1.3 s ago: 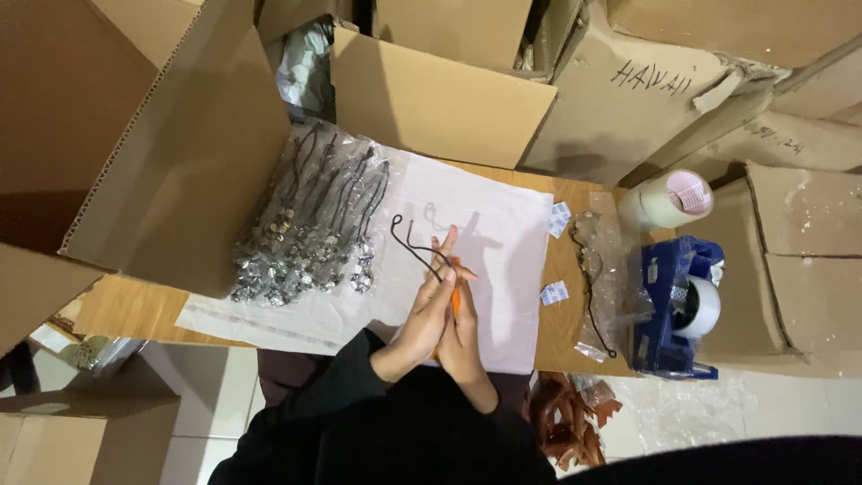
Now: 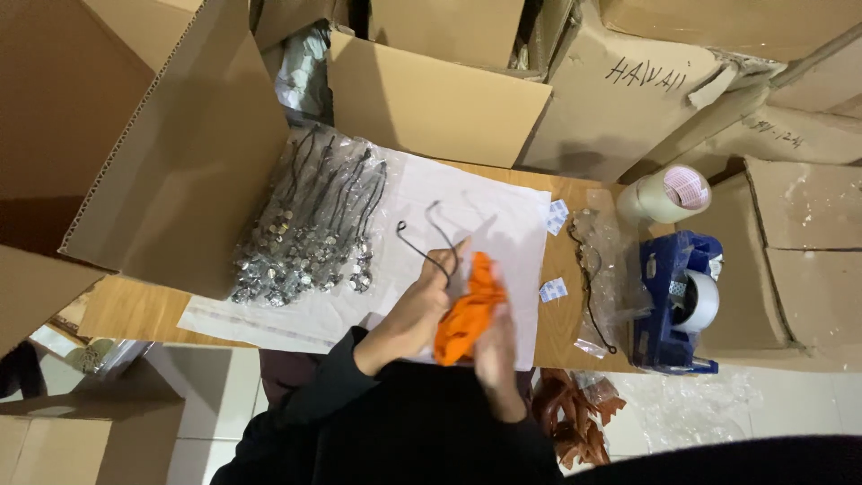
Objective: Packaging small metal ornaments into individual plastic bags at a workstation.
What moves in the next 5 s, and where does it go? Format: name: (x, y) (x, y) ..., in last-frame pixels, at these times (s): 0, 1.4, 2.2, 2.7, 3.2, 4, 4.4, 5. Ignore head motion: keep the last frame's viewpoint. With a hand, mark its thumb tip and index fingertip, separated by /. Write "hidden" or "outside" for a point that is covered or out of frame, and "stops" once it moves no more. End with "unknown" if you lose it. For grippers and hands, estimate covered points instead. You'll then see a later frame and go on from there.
black cord necklace with metal ornaments: (442, 273) (435, 314) (403, 285) (434, 290) (445, 290) (433, 303) (435, 301) (449, 301)
orange cloth: (469, 313) (509, 321) (520, 283) stops
left hand: (454, 299)/(468, 247) (458, 323)/(454, 319) (424, 281)/(419, 302) (444, 285)/(430, 313) (444, 288)/(436, 306) (446, 413)/(462, 405) (453, 387)/(461, 390) (442, 306)/(450, 301)
right hand: (512, 307)/(503, 287) (584, 294)/(559, 311) (510, 270)/(531, 261) (482, 276)/(477, 250) (494, 280)/(516, 247) (512, 288)/(504, 270) (507, 291)/(494, 285) (469, 299)/(462, 307)

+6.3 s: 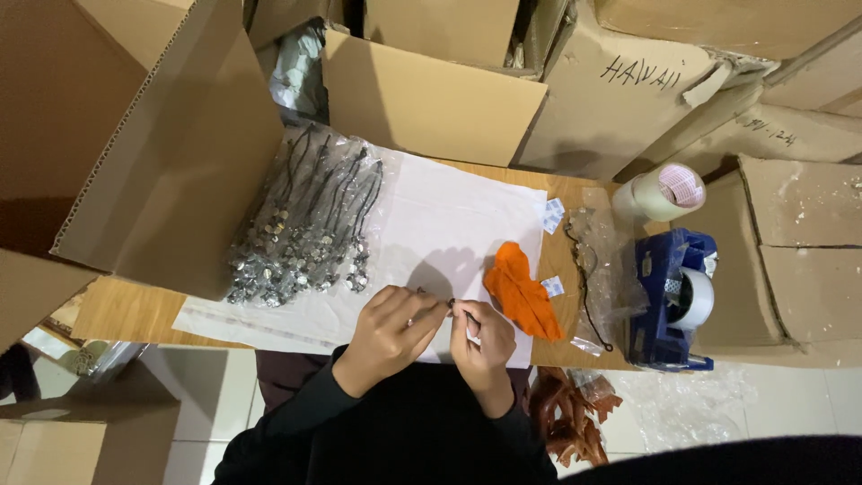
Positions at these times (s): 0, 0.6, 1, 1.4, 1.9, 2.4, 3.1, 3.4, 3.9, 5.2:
black cord necklace with metal ornaments: (451, 306) (455, 308) (455, 314) (451, 305) (449, 308) (454, 310) (451, 312) (447, 308) (456, 317) (453, 325)
left hand: (443, 305)/(447, 311) (447, 315)/(450, 308) (447, 319)/(455, 313) (437, 313)/(450, 305) (437, 303)/(444, 301) (445, 313)/(456, 310) (431, 310)/(444, 309) (438, 304)/(439, 296) (445, 317)/(461, 310) (453, 338)/(445, 335)
right hand: (458, 302)/(458, 304) (459, 308)/(456, 307) (458, 314)/(460, 313) (453, 313)/(450, 298) (462, 308)/(457, 301) (454, 309)/(465, 311) (465, 313)/(481, 319) (449, 313)/(454, 310) (453, 314)/(456, 304) (553, 310)/(562, 310)

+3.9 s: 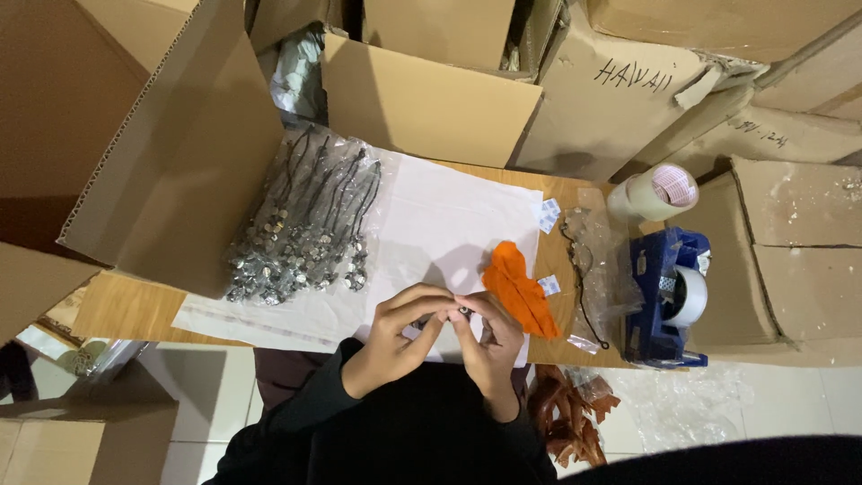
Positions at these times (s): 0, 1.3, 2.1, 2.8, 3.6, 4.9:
black cord necklace with metal ornaments: (455, 313) (452, 323) (513, 321) (483, 350) (523, 377) (523, 362)
clear plastic bag: hidden hidden hidden (688, 295) (688, 295) (572, 193)
left hand: (444, 312)/(460, 305) (452, 334)/(444, 332) (472, 337)/(471, 339) (480, 362)/(482, 344) (640, 336)/(631, 305) (563, 199)/(561, 186)
right hand: (452, 310)/(455, 301) (550, 308)/(559, 308) (471, 324)/(466, 305) (472, 360)/(469, 319) (531, 391)/(512, 398) (535, 375)/(516, 386)

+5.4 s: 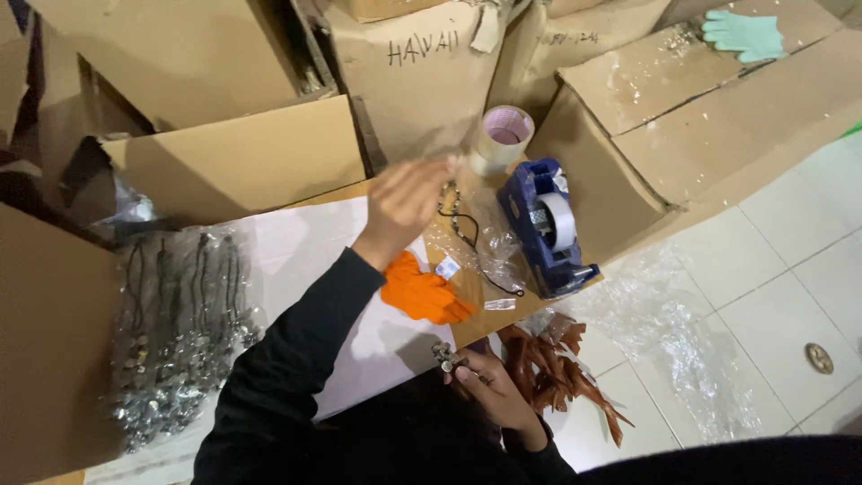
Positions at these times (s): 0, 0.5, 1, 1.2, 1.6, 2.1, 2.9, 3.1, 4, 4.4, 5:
black cord necklace with metal ornaments: (447, 358) (455, 355) (461, 359) (460, 359) (458, 359) (458, 360) (458, 356) (455, 356) (453, 363) (444, 363) (426, 363)
black cord necklace with dark beads: (473, 245) (473, 245) (473, 245) (473, 245) (473, 245) (473, 245) (473, 245) (473, 245) (466, 238) (457, 247) (446, 246)
clear plastic bag: (442, 151) (416, 165) stops
clear plastic bag: (496, 234) (496, 234) (496, 234) (507, 248) (506, 233) (499, 223) (500, 255) (493, 249) stops
clear plastic bag: (474, 263) (474, 263) hidden hidden hidden hidden hidden (473, 247) (428, 208) (375, 267) (309, 304)
left hand: (439, 176)/(452, 169) (482, 272)/(491, 244) (509, 251)/(518, 250) (509, 245)/(510, 246) (519, 230)/(509, 242) (496, 209)/(498, 187) (493, 268)/(523, 221) (470, 270)/(483, 245) (420, 242)/(431, 243) (357, 288)/(376, 270) (353, 361)/(330, 340)
right hand: (458, 365)/(447, 382) (466, 363)/(456, 380) (473, 367)/(460, 382) (472, 364)/(459, 382) (470, 366)/(457, 383) (469, 365)/(456, 382) (468, 365)/(456, 380) (466, 364)/(455, 380) (466, 370)/(453, 386) (455, 371)/(446, 388) (437, 371)/(432, 387)

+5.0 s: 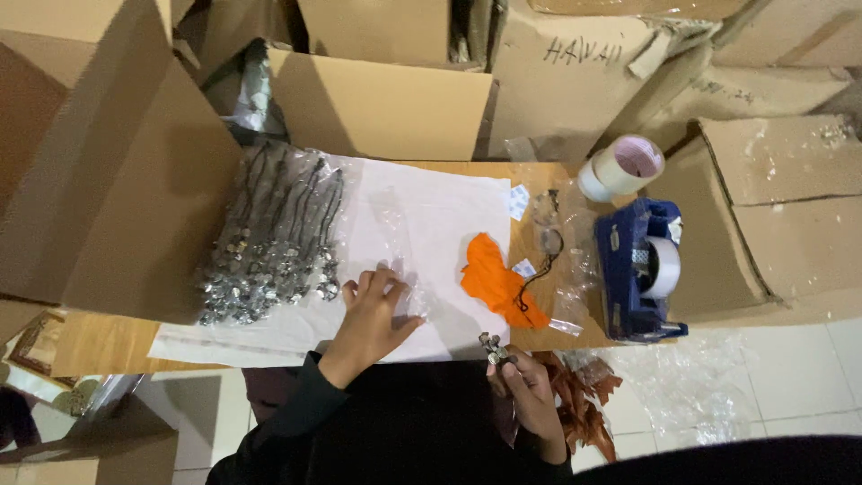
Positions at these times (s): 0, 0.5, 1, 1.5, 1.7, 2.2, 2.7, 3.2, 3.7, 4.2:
black cord necklace with metal ornaments: (494, 352) (484, 349) (459, 357) (462, 359) (463, 358) (462, 354) (431, 310) (420, 300) (416, 303) (495, 336)
clear plastic bag: (400, 256) (405, 254) (410, 279) (401, 241) (325, 254) (383, 272) (408, 267) (382, 265) (392, 279) (415, 294)
left hand: (422, 323)/(407, 296) (414, 309)/(413, 305) (410, 307)/(415, 305) (364, 256)/(333, 235) (322, 248)/(261, 264) (374, 254)/(347, 219) (393, 264)/(378, 273) (387, 255)/(367, 243) (388, 287)/(382, 259) (415, 312)/(408, 300)
right hand: (504, 363)/(491, 376) (497, 363)/(482, 374) (471, 371)/(465, 387) (473, 376)/(467, 387) (477, 375)/(463, 386) (477, 370)/(458, 379) (443, 314)/(429, 327) (428, 300)/(418, 312) (428, 298)/(419, 311) (516, 345)/(501, 353)

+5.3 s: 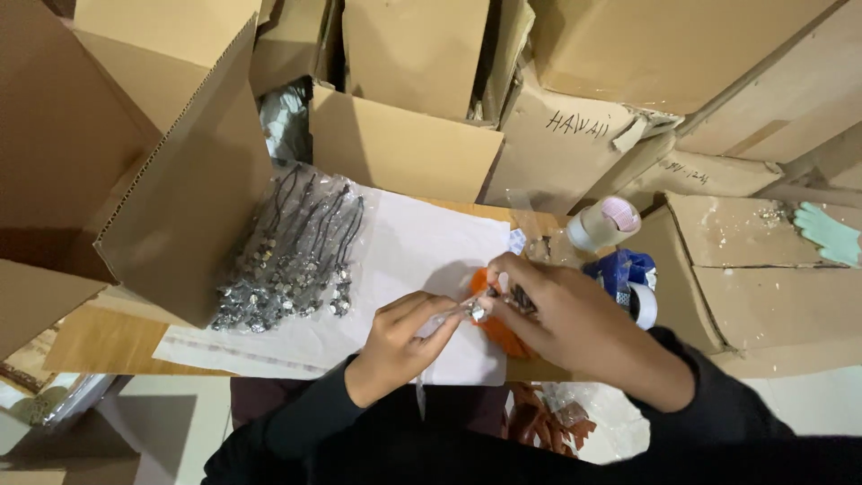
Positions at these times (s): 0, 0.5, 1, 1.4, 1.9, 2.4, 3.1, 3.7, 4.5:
black cord necklace with metal ornaments: (482, 306) (474, 286) (458, 258) (452, 267) (444, 268) (487, 267) (469, 287) (471, 276) (461, 274)
clear plastic bag: (451, 319) (457, 296) (445, 270) (449, 276) (444, 274) (489, 258) (493, 268) (485, 255) (466, 259)
left hand: (462, 312)/(455, 306) (464, 309)/(460, 286) (459, 278)/(464, 260) (461, 273)/(459, 264) (448, 280)/(450, 262) (449, 283)/(442, 237) (435, 276)/(433, 249) (462, 295)/(458, 256) (458, 276)/(457, 276)
right hand: (486, 301)/(490, 288) (490, 286)/(490, 280) (476, 265)/(473, 248) (480, 274)/(467, 275) (469, 279)/(456, 267) (529, 247)/(504, 221) (548, 252)/(542, 250) (528, 244)/(523, 244) (483, 245)/(501, 211)

